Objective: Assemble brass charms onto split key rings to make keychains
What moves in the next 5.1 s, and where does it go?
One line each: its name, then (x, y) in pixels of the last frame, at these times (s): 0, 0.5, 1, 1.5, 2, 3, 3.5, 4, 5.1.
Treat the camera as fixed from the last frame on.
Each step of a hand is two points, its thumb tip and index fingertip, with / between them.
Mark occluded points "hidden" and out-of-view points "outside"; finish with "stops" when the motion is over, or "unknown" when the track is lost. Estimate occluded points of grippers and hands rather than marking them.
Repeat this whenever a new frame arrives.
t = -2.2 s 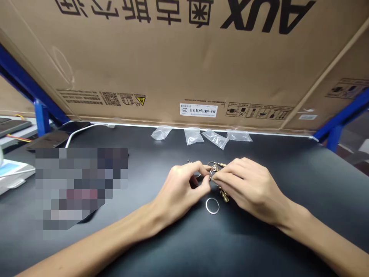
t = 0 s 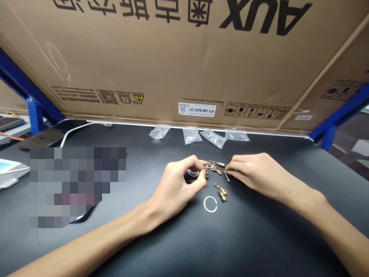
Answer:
thin brass ear-pick charm: (227, 176) (215, 171) (210, 174) hidden hidden hidden hidden hidden hidden
round flat brass charm: hidden hidden hidden (238, 173) (236, 175) (222, 168) (220, 165) (211, 172) (226, 164)
left hand: (204, 175)/(205, 179) (205, 179)/(208, 183) (206, 169)/(206, 176) (205, 164)/(202, 173) (205, 167)/(205, 174) (212, 165)/(209, 173) (211, 166)/(207, 173) (207, 169)/(206, 178) (202, 175)/(205, 178)
right hand: (230, 171)/(229, 174) (220, 172)/(217, 175) (222, 177)/(215, 175) (243, 170)/(240, 173) (238, 170)/(236, 175) (225, 163)/(222, 169) (225, 167)/(227, 175) (213, 179)/(207, 180) (228, 165)/(228, 172)

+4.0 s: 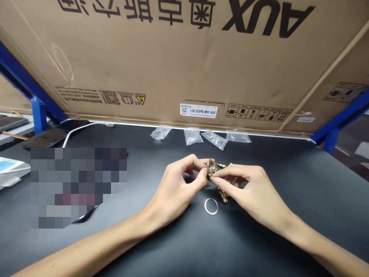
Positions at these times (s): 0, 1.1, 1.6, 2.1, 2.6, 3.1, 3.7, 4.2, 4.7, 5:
silver split key ring with brass charms: (210, 168) (209, 173) (203, 163) (205, 165) (214, 178) (214, 180) (211, 174) (209, 174) (199, 159) (200, 161)
large brass gourd charm: (223, 197) (223, 197) (222, 196) (221, 195) (219, 182) (216, 181) (211, 181) (208, 183) hidden hidden
round flat brass charm: (212, 174) (227, 166) (211, 181) stops
flat oval brass charm: (246, 182) (246, 182) (246, 182) (246, 182) (246, 182) (246, 182) (246, 182) (246, 182) (246, 182) (237, 177)
left hand: (209, 170)/(207, 179) (203, 176)/(207, 180) (199, 166)/(201, 169) (201, 170)/(203, 173) (209, 185)/(211, 188) (211, 186)/(212, 192) (205, 179)/(208, 186) (204, 178)/(205, 182) (203, 158)/(201, 166) (202, 159)/(199, 167)
right hand: (215, 181)/(209, 182) (230, 167)/(229, 174) (221, 194)/(226, 197) (227, 194)/(228, 200) (218, 182)/(220, 184) (216, 181)/(217, 184) (215, 180)/(215, 181) (212, 181)/(209, 179) (237, 155)/(232, 156) (240, 172)/(238, 174)

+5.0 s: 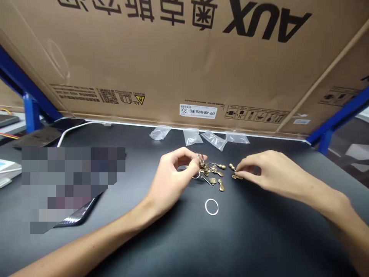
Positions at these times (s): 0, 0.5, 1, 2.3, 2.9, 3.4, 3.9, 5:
silver split key ring with brass charms: (201, 161) (203, 163) (210, 174) (214, 174) (208, 185) (213, 190) (210, 185) (214, 193)
flat oval brass charm: (237, 177) (235, 176) (222, 174) (217, 177) hidden hidden hidden hidden
left hand: (203, 159)/(201, 167) (206, 161)/(203, 169) (208, 177)/(211, 181) (216, 174)/(216, 183) (213, 177)/(212, 187) (219, 178)/(222, 171) (222, 180)/(214, 183) (224, 193)/(227, 168)
right hand: (240, 172)/(238, 174) (237, 174)/(234, 177) (228, 170)/(225, 178) (215, 181)/(213, 177) (226, 175)/(212, 177) (230, 179)/(215, 183) (232, 178)/(217, 178) (224, 189)/(223, 196)

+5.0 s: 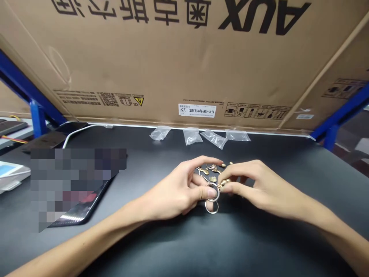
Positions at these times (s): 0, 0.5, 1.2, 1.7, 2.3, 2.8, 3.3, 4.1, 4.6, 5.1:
silver split key ring with brass charms: (212, 192) (213, 206) (213, 178) (212, 184) (210, 181) (215, 179) (259, 201) hidden hidden hidden
silver split key ring: (212, 206) (212, 206) (212, 206) (212, 206) (212, 206) (212, 206) (212, 205) (212, 182) (217, 182) (209, 177)
left hand: (221, 192)/(225, 167) (222, 207)/(226, 168) (213, 171)/(216, 173) (215, 174)/(216, 178) (214, 173)/(217, 174) (211, 178)/(221, 171) (210, 200)/(206, 201) (209, 181)/(211, 184) (219, 185)/(221, 194) (207, 176)/(210, 180)
right hand: (221, 188)/(221, 195) (221, 188)/(212, 193) (215, 188)/(209, 166) (215, 184)/(210, 185) (217, 178)/(216, 185) (218, 184)/(211, 172) (250, 178)/(255, 182) (221, 177)/(214, 180) (226, 177)/(214, 179) (222, 177)/(224, 180)

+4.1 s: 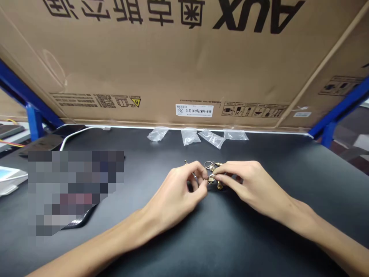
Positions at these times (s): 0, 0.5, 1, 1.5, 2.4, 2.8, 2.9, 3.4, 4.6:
silver split key ring: (209, 182) (214, 182) (205, 177) (203, 175) (204, 176) (207, 176) (207, 177) (205, 176) (204, 174)
flat teardrop brass charm: (220, 185) (220, 185) (220, 185) (218, 182) (216, 183) (215, 176) (213, 177) (207, 180) hidden
left hand: (206, 182)/(208, 184) (216, 185)/(218, 194) (204, 176)/(207, 180) (201, 181)/(203, 183) (203, 183)/(204, 186) (204, 185)/(206, 190) (204, 186)/(206, 191) (206, 179)/(206, 185) (206, 179)/(206, 183)
right hand: (218, 177)/(212, 180) (223, 177)/(211, 179) (219, 177)/(221, 180) (222, 183)/(218, 184) (220, 184)/(219, 187) (218, 176)/(213, 179) (217, 178)/(211, 180) (218, 187)/(211, 186) (238, 167)/(233, 169)

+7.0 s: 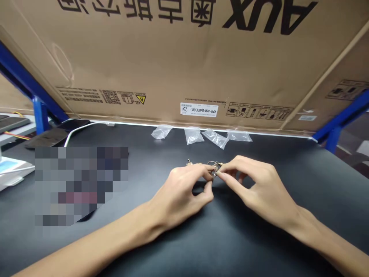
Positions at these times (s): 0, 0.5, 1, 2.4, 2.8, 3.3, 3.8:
silver split key ring with brass charms: (283, 213) (283, 213) (283, 213) (283, 213) (283, 213) (255, 206) (229, 190)
silver split key ring: (213, 175) (211, 174) (211, 172) (214, 182) (217, 192) (201, 191) (190, 181)
thin brass ear-pick charm: (216, 174) (214, 178) hidden hidden hidden (202, 206) (186, 190)
round flat brass charm: hidden hidden hidden hidden hidden (202, 199) (189, 188)
left hand: (208, 183)/(213, 188) (208, 181)/(210, 185) (207, 178)/(210, 179) (218, 177)/(215, 178) (220, 188)/(224, 173) (193, 185)/(202, 188) (185, 162)/(184, 167)
right hand: (225, 175)/(221, 178) (223, 183)/(218, 180) (222, 184)/(220, 177) (226, 176)/(233, 183) (231, 183)/(230, 178) (245, 202)/(246, 202) (236, 145)/(250, 158)

